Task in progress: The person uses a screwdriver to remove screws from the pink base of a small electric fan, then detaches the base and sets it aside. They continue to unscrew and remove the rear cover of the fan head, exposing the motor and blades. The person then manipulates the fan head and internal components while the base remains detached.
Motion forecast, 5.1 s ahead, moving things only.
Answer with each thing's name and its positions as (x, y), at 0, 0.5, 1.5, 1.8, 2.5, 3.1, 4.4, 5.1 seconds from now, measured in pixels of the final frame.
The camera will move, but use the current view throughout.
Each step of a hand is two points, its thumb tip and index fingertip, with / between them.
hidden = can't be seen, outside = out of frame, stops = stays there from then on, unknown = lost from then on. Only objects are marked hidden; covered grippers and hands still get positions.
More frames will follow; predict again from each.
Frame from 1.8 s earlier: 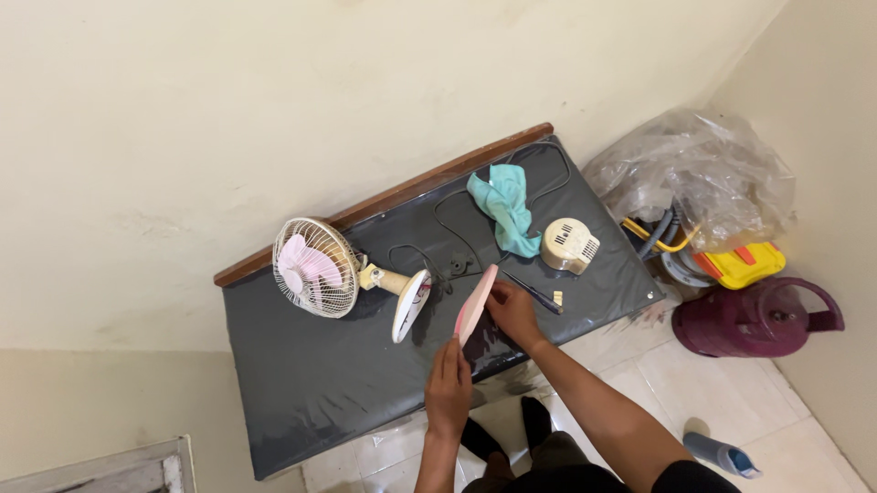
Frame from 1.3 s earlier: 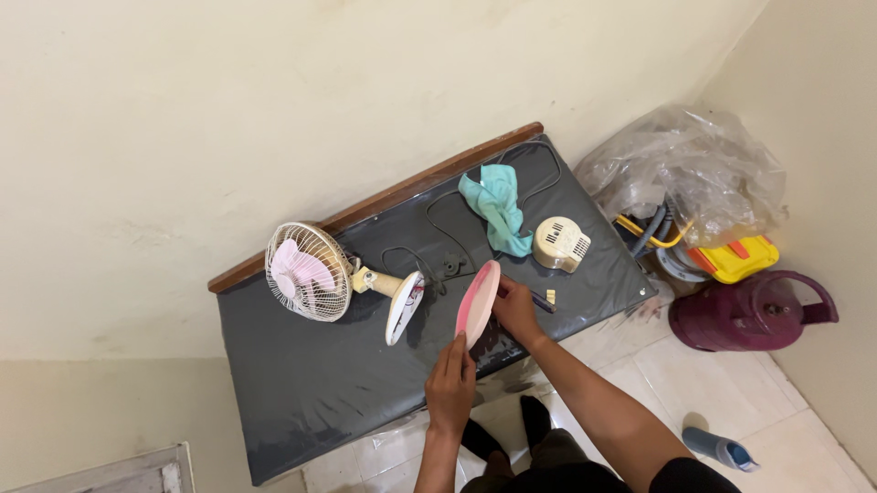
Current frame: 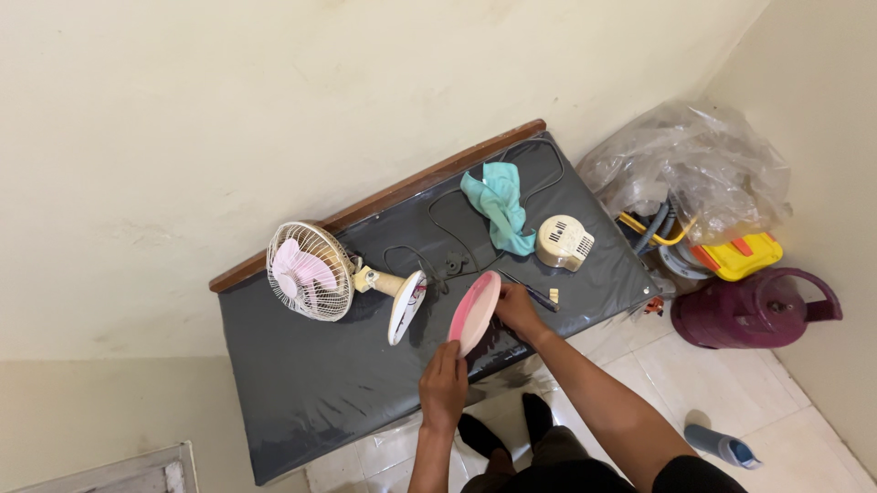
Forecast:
pink round fan base: (474, 312) (480, 313) (462, 311) (464, 306) (485, 288) (469, 245) (473, 231) (473, 231)
teal cloth: (500, 205) (500, 205) (500, 205) (500, 205) (500, 205) (500, 187) (508, 178) (508, 178)
left hand: (459, 358)/(455, 343) (464, 359)/(460, 344) (446, 353)/(442, 342) (450, 347)/(445, 335) (467, 334)/(461, 311) (479, 357)/(467, 322) (479, 356)/(468, 321) (508, 360)/(496, 319)
right hand: (483, 295)/(480, 297) (490, 281)/(480, 283) (484, 288)/(481, 287) (489, 300)/(491, 265) (519, 300)/(502, 284) (490, 268)/(475, 246) (495, 268)/(497, 265) (536, 299)/(537, 285)

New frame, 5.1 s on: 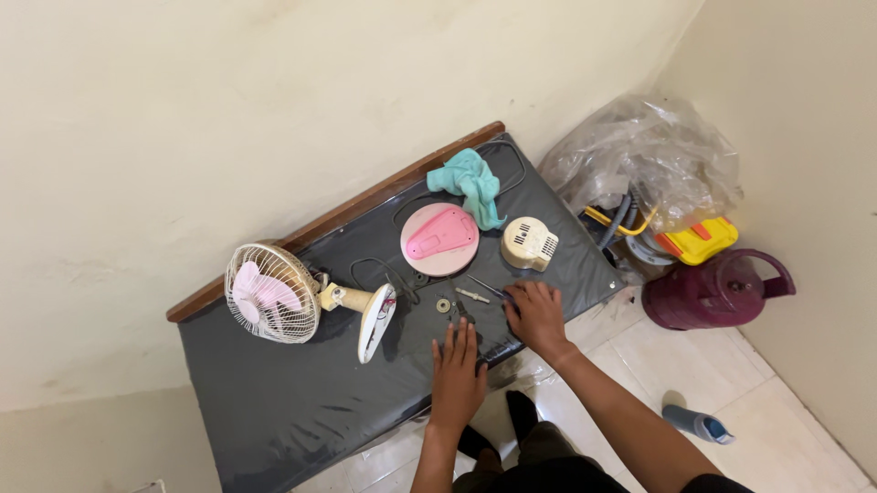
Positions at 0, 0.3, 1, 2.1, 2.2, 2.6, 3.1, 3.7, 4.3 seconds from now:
dark blue screwdriver: (492, 290) (500, 289) (437, 332) (377, 369) (378, 369) (377, 367) (384, 365) (382, 357) (377, 360)
left hand: (484, 367)/(469, 326) (489, 368)/(475, 329) (419, 373)/(398, 345) (391, 390)/(365, 365) (391, 390)/(365, 365) (392, 390)/(365, 365) (394, 384)/(364, 359) (395, 382)/(367, 356) (380, 377)/(343, 359)
right hand: (507, 304)/(507, 290) (507, 305)/(510, 294) (464, 332)/(464, 320) (421, 359)/(417, 346) (421, 358)/(418, 346) (421, 358)/(417, 345) (420, 358)/(416, 345) (416, 351)/(418, 345) (406, 352)/(410, 351)

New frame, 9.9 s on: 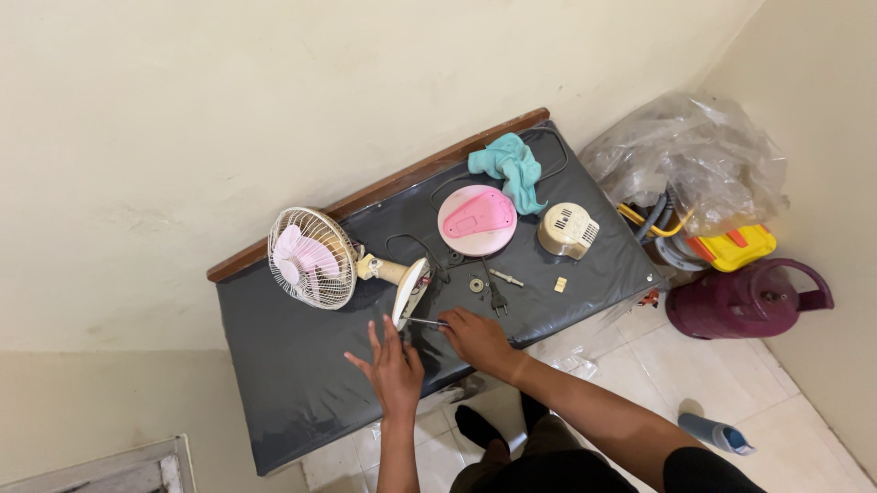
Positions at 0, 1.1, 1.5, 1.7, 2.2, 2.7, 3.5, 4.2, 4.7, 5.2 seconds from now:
left hand: (405, 344)/(384, 317) (408, 343)/(384, 316) (403, 325)/(383, 309) (402, 321)/(381, 306) (404, 321)/(382, 304) (408, 336)/(376, 317) (410, 346)/(397, 330) (437, 341)/(421, 317) (462, 336)/(449, 308) (459, 335)/(445, 307)
right hand: (441, 330)/(442, 320) (443, 329)/(441, 318) (443, 330)/(439, 319) (443, 331)/(440, 321) (454, 328)/(450, 318) (457, 329)/(453, 319) (420, 308)/(419, 304) (448, 304)/(445, 295) (478, 299)/(476, 290) (475, 296)/(474, 287)

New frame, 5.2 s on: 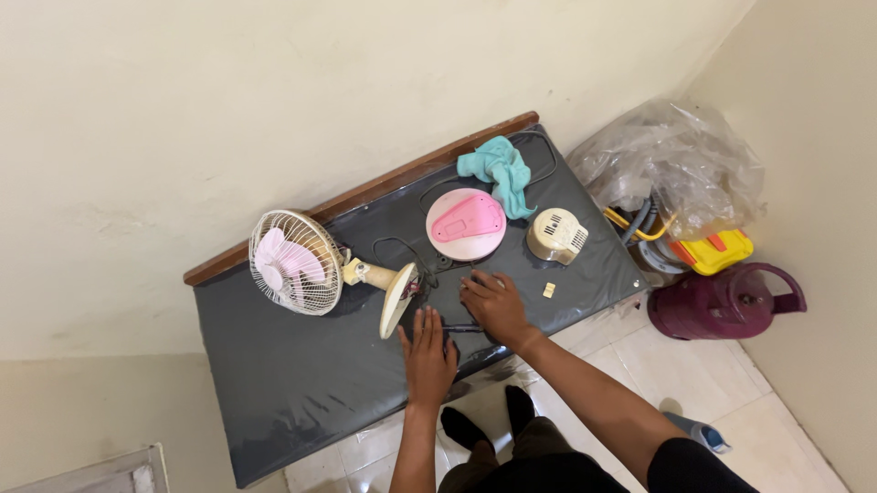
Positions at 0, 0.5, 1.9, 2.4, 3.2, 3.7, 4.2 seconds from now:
small metal switch part: hidden hidden (478, 291) (503, 289) (509, 285) (494, 279) (480, 272)
left hand: (448, 340)/(434, 312) (433, 352)/(420, 320) (472, 339)/(462, 307) (487, 337)/(477, 304) (476, 331)/(458, 299) (453, 334)/(427, 305) (381, 347)/(350, 321)
right hand: (465, 300)/(464, 291) (431, 308)/(429, 298) (487, 298)/(486, 292) (514, 293)/(516, 289) (519, 299)/(517, 281) (489, 297)/(484, 279) (407, 298)/(400, 277)

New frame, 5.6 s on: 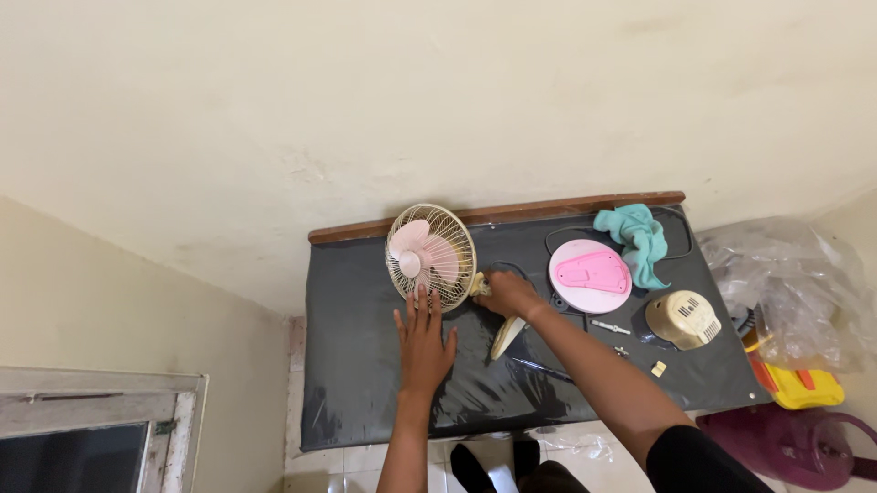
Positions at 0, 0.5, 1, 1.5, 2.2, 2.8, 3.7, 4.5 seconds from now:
small electric fan: (455, 274) (457, 269) (448, 288) (441, 290) (436, 302) (428, 317) (437, 318) (437, 318)
left hand: (453, 329)/(434, 291) (457, 324)/(431, 288) (472, 314)/(400, 295) (457, 321)/(381, 318) (448, 345)/(432, 329) (441, 364)/(430, 362) (479, 373)/(437, 350) (553, 407)/(538, 364)
right hand: (475, 301)/(479, 279) (479, 297)/(485, 280) (478, 312)/(482, 287) (484, 305)/(483, 282) (482, 301)/(471, 284) (468, 329)/(456, 309) (510, 395)/(496, 375) (571, 386)/(573, 363)

